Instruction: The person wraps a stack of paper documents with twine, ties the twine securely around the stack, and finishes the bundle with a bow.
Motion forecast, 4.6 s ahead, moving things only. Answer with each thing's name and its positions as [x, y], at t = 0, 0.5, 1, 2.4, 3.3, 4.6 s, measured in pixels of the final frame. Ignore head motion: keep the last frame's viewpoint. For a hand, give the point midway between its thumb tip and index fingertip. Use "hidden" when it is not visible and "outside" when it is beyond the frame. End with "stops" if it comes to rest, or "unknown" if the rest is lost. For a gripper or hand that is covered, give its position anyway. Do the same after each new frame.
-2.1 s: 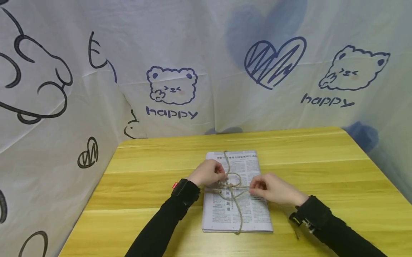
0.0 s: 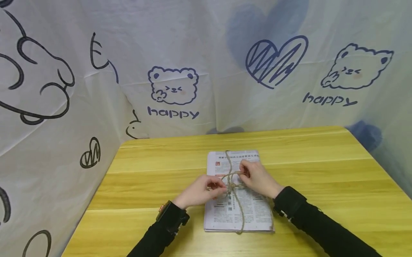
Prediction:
brown jute twine: [231, 186] [232, 185] [234, 188] [232, 185] [230, 186] [221, 186]
left hand: [224, 188] [219, 181] [235, 206] [228, 175] [215, 173] [213, 175]
right hand: [238, 172] [237, 172] [236, 168] [236, 169] [235, 176] [216, 184]

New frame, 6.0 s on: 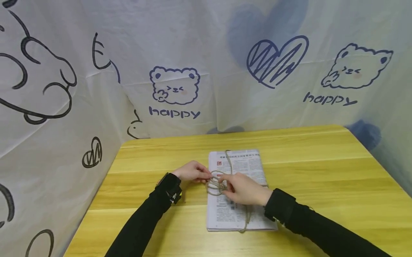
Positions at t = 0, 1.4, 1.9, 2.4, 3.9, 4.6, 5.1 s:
brown jute twine: [222, 186] [235, 184] [237, 184] [235, 184] [236, 185] stops
left hand: [209, 175] [205, 173] [194, 174] [200, 176] [213, 179] [211, 179] [202, 180]
right hand: [218, 185] [252, 178] [259, 179] [251, 169] [257, 180] [247, 185] [250, 188]

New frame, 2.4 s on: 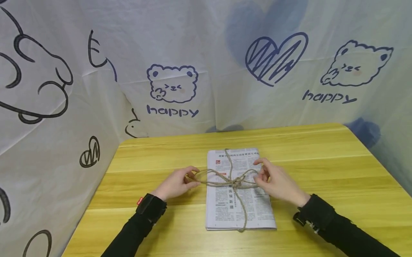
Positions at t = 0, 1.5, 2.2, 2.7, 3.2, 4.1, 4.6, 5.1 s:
left hand: [199, 175] [212, 178] [210, 178] [201, 179] [213, 192] [211, 188] [214, 186] [214, 190]
right hand: [250, 168] [256, 179] [245, 184] [249, 187] [248, 180] [248, 178] [252, 169] [251, 174]

